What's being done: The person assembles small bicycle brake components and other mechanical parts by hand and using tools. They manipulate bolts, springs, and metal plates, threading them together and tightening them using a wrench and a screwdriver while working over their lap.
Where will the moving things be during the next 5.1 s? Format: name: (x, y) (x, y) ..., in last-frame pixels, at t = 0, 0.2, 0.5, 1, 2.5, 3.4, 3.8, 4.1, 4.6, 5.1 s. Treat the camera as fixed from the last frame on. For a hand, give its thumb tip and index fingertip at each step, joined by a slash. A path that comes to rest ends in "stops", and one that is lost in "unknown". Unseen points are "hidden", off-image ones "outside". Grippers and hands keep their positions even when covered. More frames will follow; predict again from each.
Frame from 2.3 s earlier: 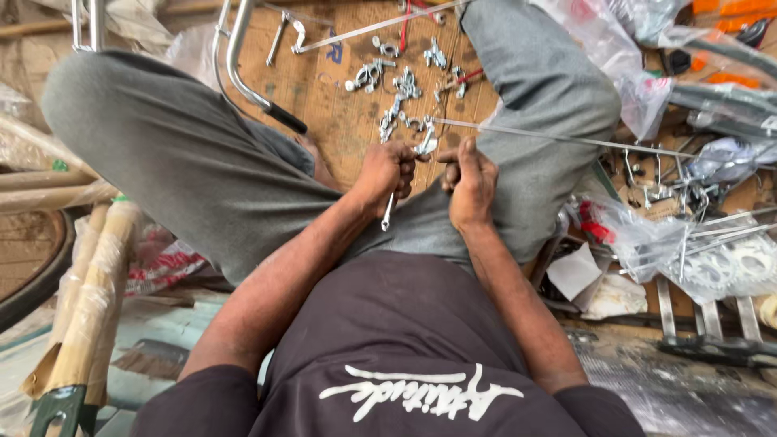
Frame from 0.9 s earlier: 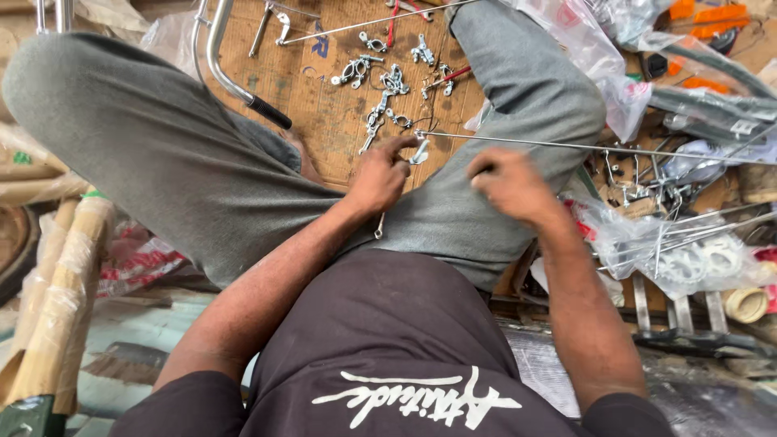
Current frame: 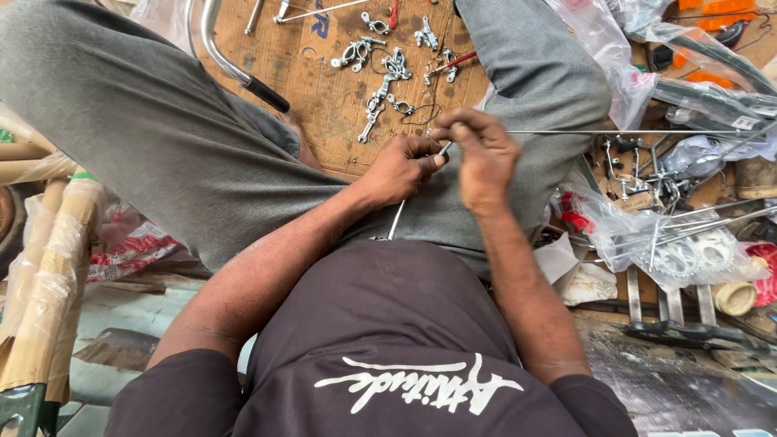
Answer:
long steel brake rod with linkage: (559, 131) (557, 133) (549, 137) (547, 135) (545, 132) (544, 132) (534, 118) (476, 79) (464, 83) (466, 88)
left hand: (442, 159)/(441, 160) (439, 160)/(437, 160) (440, 161)/(437, 157) (441, 158)/(440, 151) (435, 152)/(438, 145) (436, 156)/(439, 145) (398, 88)/(401, 82) (381, 47)/(382, 52) (387, 70)/(385, 68) (384, 73)/(384, 74)
right hand: (459, 126)/(457, 114) (451, 129)/(448, 116) (455, 132)/(452, 113) (453, 134)/(451, 118) (451, 145)/(453, 138) (448, 145)/(446, 140) (452, 110)/(445, 110) (426, 102)/(418, 100) (416, 99)/(412, 90) (409, 109)/(412, 100)

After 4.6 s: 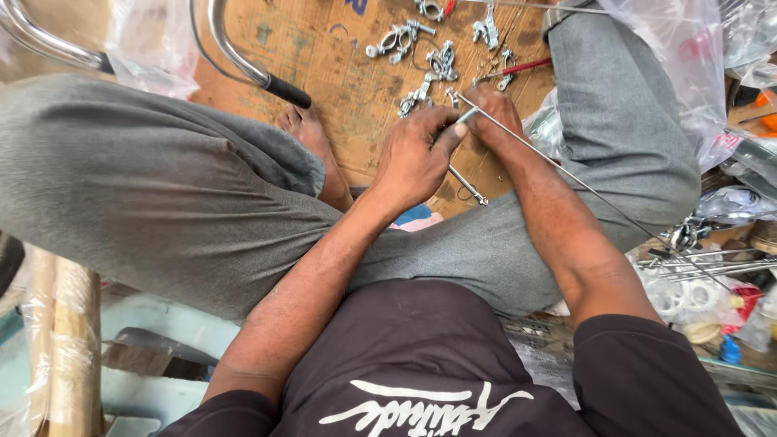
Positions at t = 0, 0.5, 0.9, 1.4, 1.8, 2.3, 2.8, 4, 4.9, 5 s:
long steel brake rod with linkage: (559, 166) (558, 171) (580, 198) (642, 269) (626, 258) (640, 263) (637, 262) (608, 237) (349, 186) (345, 179)
left hand: (461, 127)/(458, 117) (458, 129)/(454, 123) (477, 161)/(469, 154) (517, 240)/(503, 232) (517, 238)/(514, 224) (517, 238)/(512, 224) (516, 238)/(506, 229) (519, 235)/(516, 224) (304, 16)/(336, 17) (327, 25)/outside
right hand: (468, 108)/(466, 96) (460, 123)/(464, 111) (498, 224)/(496, 216) (554, 245)/(559, 243) (542, 241)/(550, 238) (553, 234)/(556, 232) (540, 238)/(543, 233) (651, 224)/(619, 206) (404, 84)/(398, 66) (433, 58)/(430, 46)

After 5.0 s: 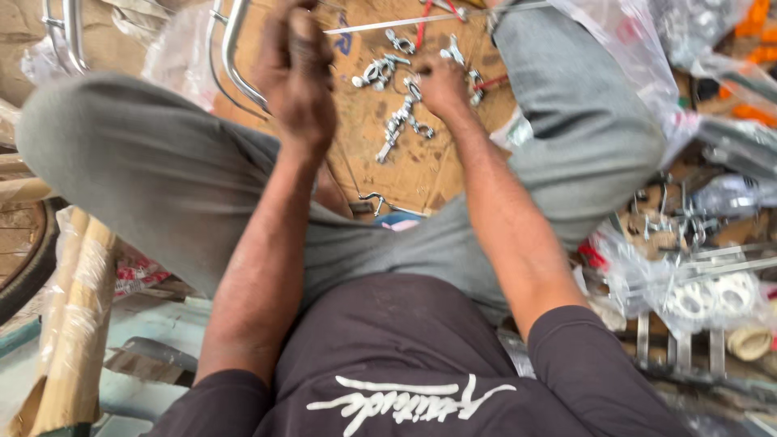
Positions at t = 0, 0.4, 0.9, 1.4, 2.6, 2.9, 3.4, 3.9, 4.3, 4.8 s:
long steel brake rod with linkage: (328, 148) (307, 34) (306, 14) (301, 10) (338, 85) (329, 75) (318, 52) (213, 35) (348, 89) (388, 77)
silver metal clamp bracket: (398, 118) (398, 118) (398, 118) (398, 118) (398, 118) (398, 118) (398, 118) (398, 118) (439, 45) (457, 40)
small silver bolt with nut: hidden hidden hidden hidden hidden (374, 66) (425, 85) hidden hidden hidden
left hand: (305, 24)/(320, 9) (330, 15)/(330, 7) (330, 14)/(329, 4) (335, 21)/(334, 11) (366, 62)/(363, 107) (354, 63)/(357, 72) (324, 42)/(342, 46) (244, 69)/(308, 56) (428, 91)/(407, 64) (463, 97)/(440, 101)
right hand: (415, 77)/(411, 68) (409, 123)/(394, 111) (424, 71)/(409, 69) (414, 48)/(404, 44) (391, 81)/(387, 65) (375, 73)/(383, 53) (430, 62)/(429, 67) (425, 98)/(435, 100) (450, 70)/(438, 77) (487, 104)/(467, 98)

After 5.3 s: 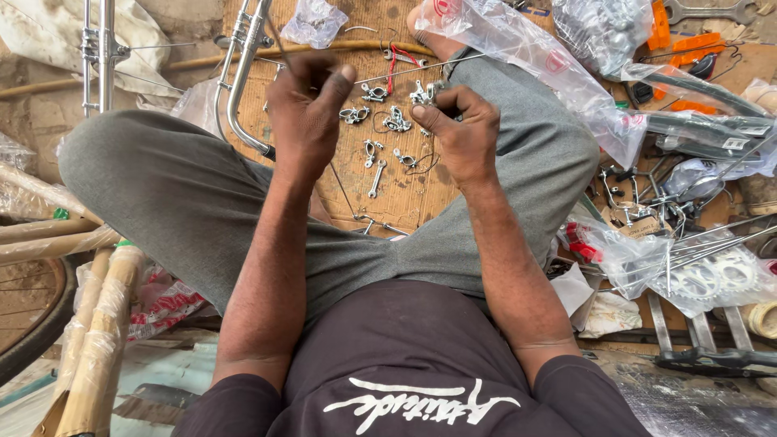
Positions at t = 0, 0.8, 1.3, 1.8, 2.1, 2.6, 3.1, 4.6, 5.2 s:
long steel brake rod with linkage: (300, 85) (322, 89) (332, 91) (358, 99) (356, 97) (361, 100) (373, 104) (455, 104) (439, 111)
silver metal clamp bracket: (424, 95) (385, 75) (398, 80) (400, 79) (401, 78) (408, 81) (416, 91) (560, 20) (490, 69)
small silver bolt with nut: hidden (420, 163) (431, 137) (449, 92) (409, 116) (419, 113) (422, 122) hidden hidden
left hand: (352, 71)/(346, 75) (351, 72)/(357, 75) (366, 80)/(374, 87) (390, 101)/(394, 106) (388, 98)/(397, 101) (397, 107)/(392, 108) (406, 114)/(410, 103) (450, 128)/(460, 122) (460, 129)/(452, 107)
right hand: (414, 110)/(422, 114) (423, 151)/(416, 143) (388, 99)/(393, 104) (453, 90)/(450, 72) (425, 120)/(415, 107) (430, 120)/(423, 101) (440, 123)/(427, 106) (556, 51)/(552, 43) (491, 94)/(501, 72)

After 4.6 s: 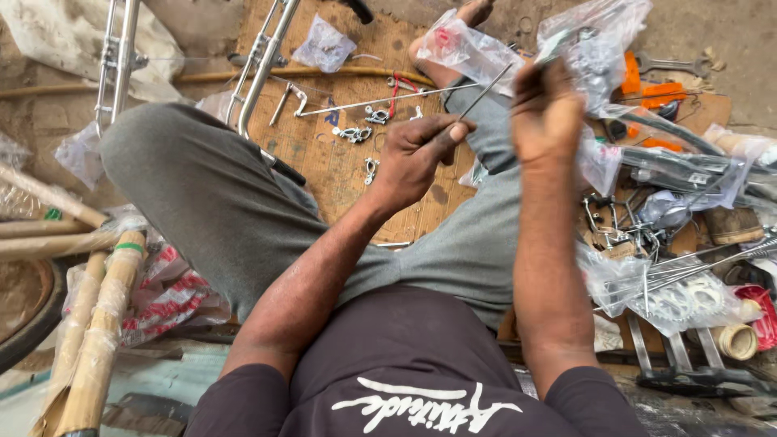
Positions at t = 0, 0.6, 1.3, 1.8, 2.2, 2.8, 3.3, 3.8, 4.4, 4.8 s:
long steel brake rod with linkage: (467, 110) (453, 116) (439, 80) (492, 122) (502, 139) (529, 125) (524, 123) (444, 154) (355, 188) (354, 190)
silver metal clamp bracket: (559, 46) (494, 85) (454, 109) (588, 75) (601, 71) (590, 74) (578, 82) (478, 62) (351, 38) (353, 46)
small silver bolt with nut: hidden hidden hidden (551, 104) (557, 101) (555, 106) (541, 108) (473, 89) (390, 66) (394, 63)
left hand: (462, 132)/(470, 129) (473, 133)/(465, 112) (428, 98)/(437, 74) (479, 144)/(497, 124) (493, 159)/(510, 143) (521, 129)/(528, 123) (528, 125)/(535, 91) (465, 85)/(475, 62) (370, 66)/(389, 46) (377, 74)/(392, 50)
right hand: (559, 70)/(555, 64) (503, 103)/(512, 83) (469, 124)/(461, 115) (576, 104)/(592, 86) (582, 106)/(609, 85) (567, 112)/(586, 99) (558, 118)/(578, 107) (504, 61)/(513, 58) (409, 78)/(409, 62) (407, 62)/(398, 77)

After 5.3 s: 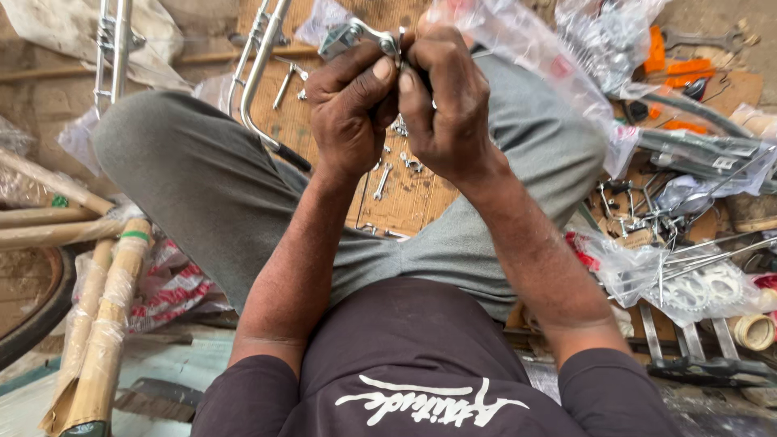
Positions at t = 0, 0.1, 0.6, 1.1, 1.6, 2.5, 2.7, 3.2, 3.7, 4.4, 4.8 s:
long steel brake rod with linkage: (365, 185) (364, 182) (339, 97) (306, 116) (329, 155) (354, 186) (352, 179) (345, 171) (337, 186) (336, 192) hidden
silver metal clamp bracket: (356, 34) (347, 30) (290, 48) (238, 14) (275, 13) (336, 50) (336, 37) (310, 9) (303, 39) (320, 32) (316, 45)
small steel wrench: (417, 62) (417, 62) (417, 62) (417, 62) (453, 70) (405, 54) (387, 79) (390, 109) (386, 93) (386, 96) (393, 116)
small silver bolt with nut: (398, 46) (385, 37) (329, 60) (276, 18) (314, 25) (379, 70) (378, 68) (356, 68) (358, 98) (361, 115) (366, 125)
left hand: (380, 65)/(397, 44) (372, 63)/(390, 41) (311, 66)/(326, 47) (262, 28)/(268, 10) (294, 31)/(297, 3) (364, 75)/(383, 54) (359, 65)/(375, 41) (323, 28)/(363, 57) (334, 62)/(377, 83) (344, 61)/(378, 97) (343, 78)/(377, 103)
right hand: (407, 61)/(411, 59) (410, 47)/(412, 55) (437, 91)/(441, 90) (433, 99)/(433, 88) (450, 53)/(453, 45) (405, 62)/(416, 39) (390, 97)/(388, 84) (404, 114)/(402, 94) (400, 87)/(407, 82) (398, 98)/(408, 61) (402, 112)/(419, 94)

